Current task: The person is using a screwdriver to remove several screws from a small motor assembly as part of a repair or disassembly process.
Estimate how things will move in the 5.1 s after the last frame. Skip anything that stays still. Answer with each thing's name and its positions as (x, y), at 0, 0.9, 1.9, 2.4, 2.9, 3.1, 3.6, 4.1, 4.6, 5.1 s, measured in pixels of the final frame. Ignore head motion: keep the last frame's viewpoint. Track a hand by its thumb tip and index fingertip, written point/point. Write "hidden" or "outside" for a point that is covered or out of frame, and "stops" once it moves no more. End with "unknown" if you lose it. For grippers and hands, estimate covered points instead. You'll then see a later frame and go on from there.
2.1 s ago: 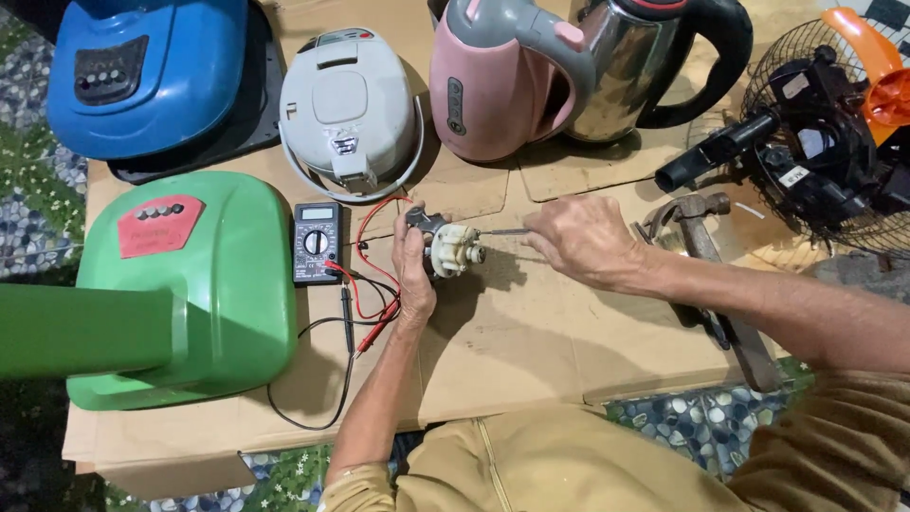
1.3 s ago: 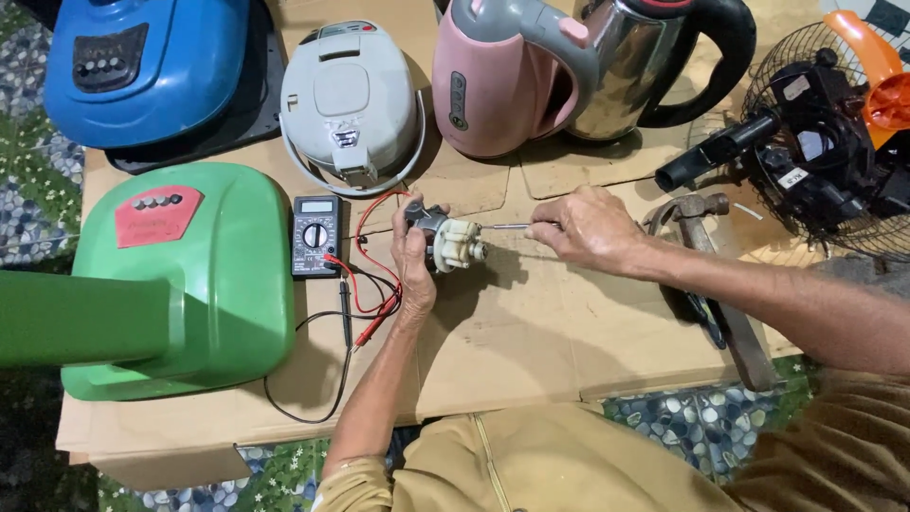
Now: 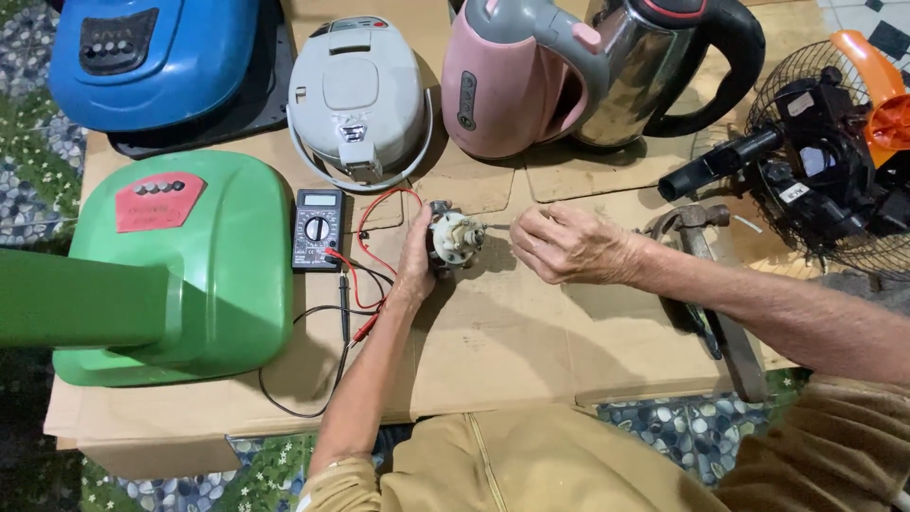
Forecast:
screwdriver with dark handle: (516, 229) (533, 224) (535, 227) (537, 235) (549, 234) (554, 238) (541, 249) (536, 244) (542, 238) (535, 239)
left hand: (433, 203)/(459, 201) (432, 204)/(450, 196) (432, 213)/(449, 198) (440, 216)/(457, 197) (432, 217)/(452, 198) (424, 218)/(447, 197) (421, 218)/(444, 196) (425, 219)/(442, 196) (437, 222)/(447, 198) (434, 219)/(446, 196)
right hand: (519, 237)/(532, 241) (529, 234)/(552, 239) (533, 233)/(531, 239) (543, 246)/(541, 246) (557, 246)/(559, 234) (553, 244)/(555, 239) (545, 251)/(544, 253) (538, 255)/(541, 248) (546, 250)/(559, 259) (545, 243)/(548, 239)

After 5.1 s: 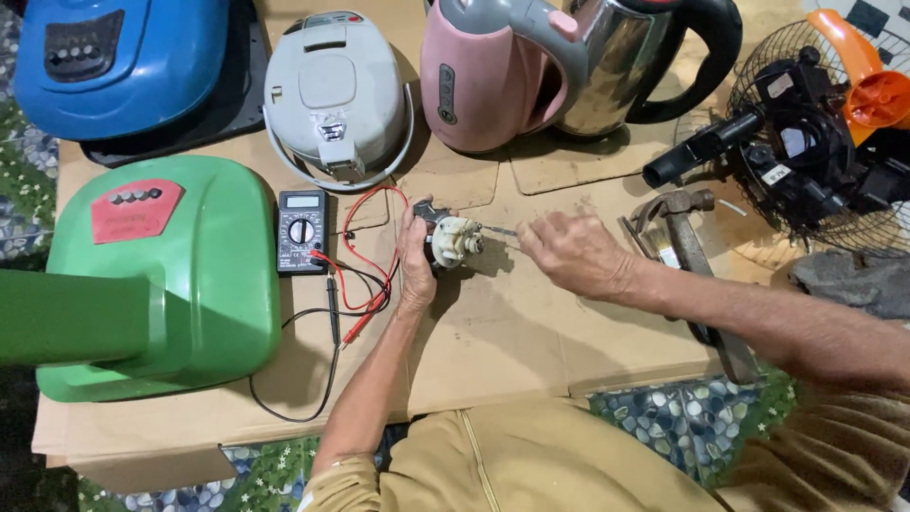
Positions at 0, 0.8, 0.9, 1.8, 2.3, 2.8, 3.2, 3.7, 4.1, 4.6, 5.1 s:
right hand: (531, 238)/(535, 234) (534, 239)/(539, 233) (524, 241)/(532, 233) (533, 239)/(524, 228) (533, 238)/(524, 228) (530, 241)/(539, 259) (535, 233)/(533, 223) (532, 232)/(531, 253) (542, 234)/(538, 230) (532, 235)/(534, 247) (523, 229)/(535, 225)

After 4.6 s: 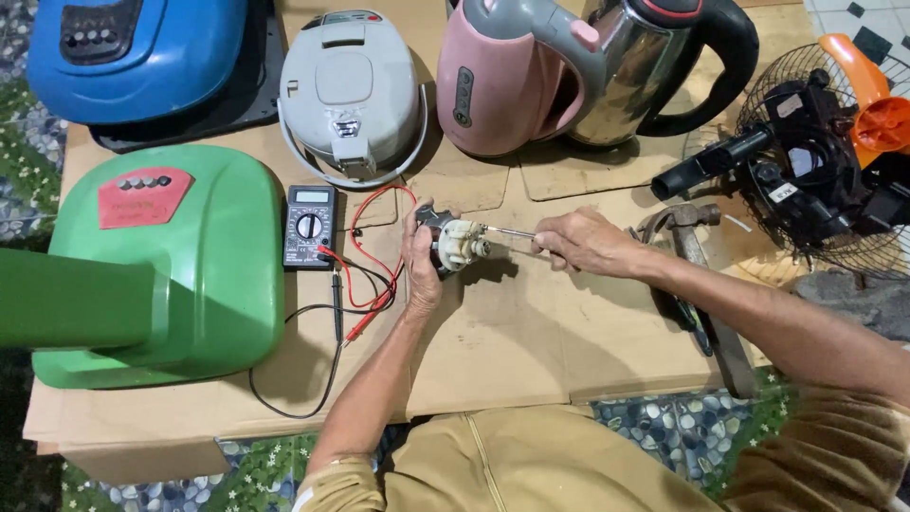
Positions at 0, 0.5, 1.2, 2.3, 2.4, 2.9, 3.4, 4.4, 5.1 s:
screwdriver with dark handle: (537, 238) (527, 229) (531, 228) (533, 227) (532, 227) (539, 228) (542, 225) (503, 217) (516, 212)
right hand: (538, 239)/(539, 251) (530, 232)/(542, 229) (543, 234)/(541, 227) (534, 232)/(546, 230) (536, 231)/(547, 229) (536, 234)/(549, 227) (528, 240)/(534, 233) (489, 234)/(495, 231) (508, 223)/(513, 211)

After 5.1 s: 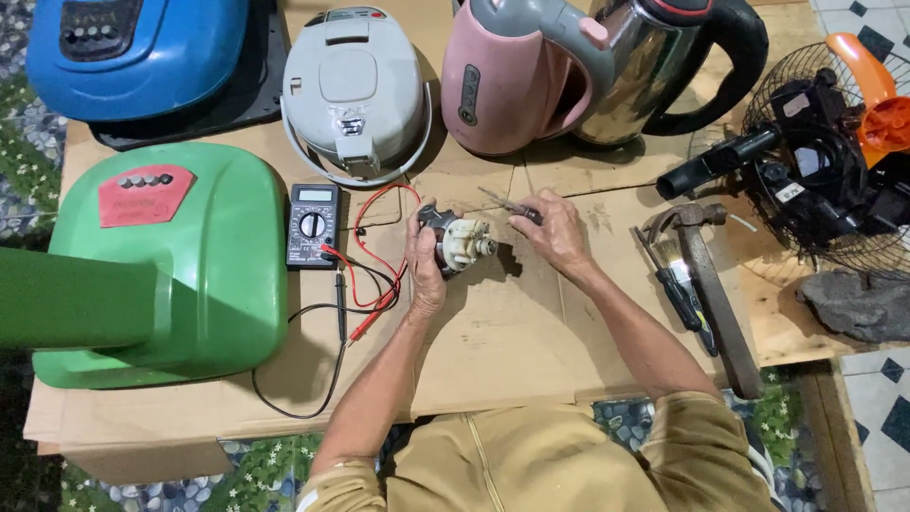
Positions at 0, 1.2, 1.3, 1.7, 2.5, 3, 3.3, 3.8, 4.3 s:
small motor with white plastic housing: (459, 242) (443, 224) (444, 224) (439, 224) (443, 225) stops
screwdriver with dark handle: (522, 210) (521, 212) (521, 213) (516, 212) (517, 215) (530, 219) (530, 222) (519, 232) (525, 217)
left hand: (430, 227)/(435, 200) (409, 204)/(422, 178) (410, 205)/(424, 179) (404, 206)/(423, 184) (411, 205)/(423, 185) (417, 209)/(424, 185) (426, 207)/(435, 183) (422, 206)/(430, 183) (417, 205)/(427, 179)
right hand: (514, 222)/(519, 209) (520, 215)/(519, 203) (520, 216)/(517, 204) (516, 215)/(514, 205) (515, 219)/(515, 216) (527, 219)/(539, 231) (534, 235)/(549, 239) (534, 242)/(531, 228) (527, 230)/(535, 237)

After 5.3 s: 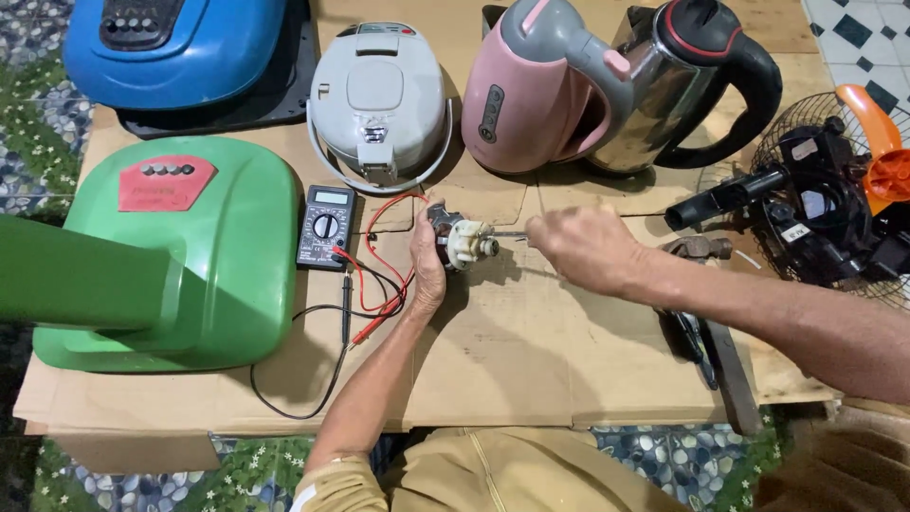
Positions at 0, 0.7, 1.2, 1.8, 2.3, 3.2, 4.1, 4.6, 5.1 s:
screwdriver with dark handle: (532, 235) (534, 236) (539, 233) (535, 244) (548, 239) (544, 238) (552, 244) (539, 241) (544, 240)
left hand: (423, 219)/(444, 196) (426, 220)/(442, 196) (428, 221)/(445, 197) (440, 227)/(452, 200) (432, 224)/(448, 201) (426, 221)/(443, 199) (437, 226)/(447, 199) (432, 223)/(445, 198) (425, 221)/(441, 198)

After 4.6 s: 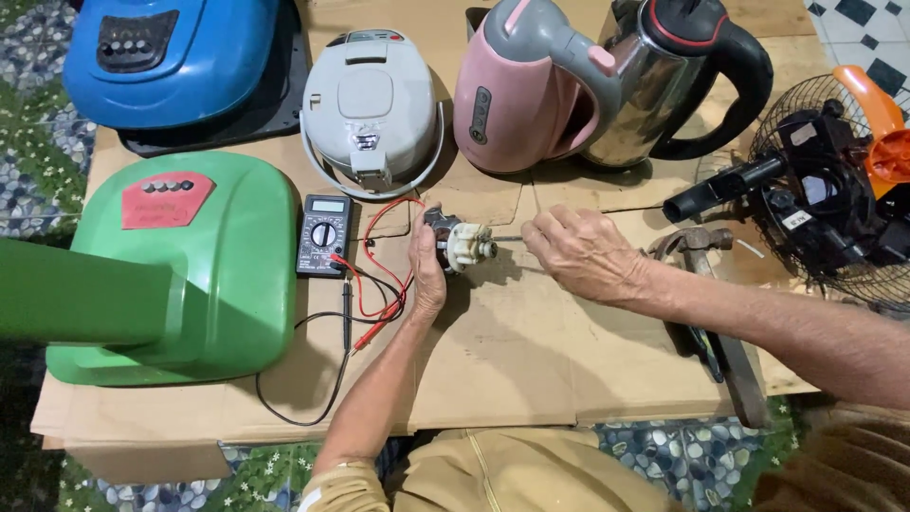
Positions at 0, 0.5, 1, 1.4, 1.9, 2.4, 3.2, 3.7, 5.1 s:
right hand: (542, 240)/(541, 236) (538, 246)/(553, 243) (541, 246)/(557, 248) (541, 245)/(548, 244) (530, 247)/(543, 243) (525, 249)/(540, 243) (529, 236)/(535, 239) (515, 242)/(527, 249) (525, 227)/(532, 231)

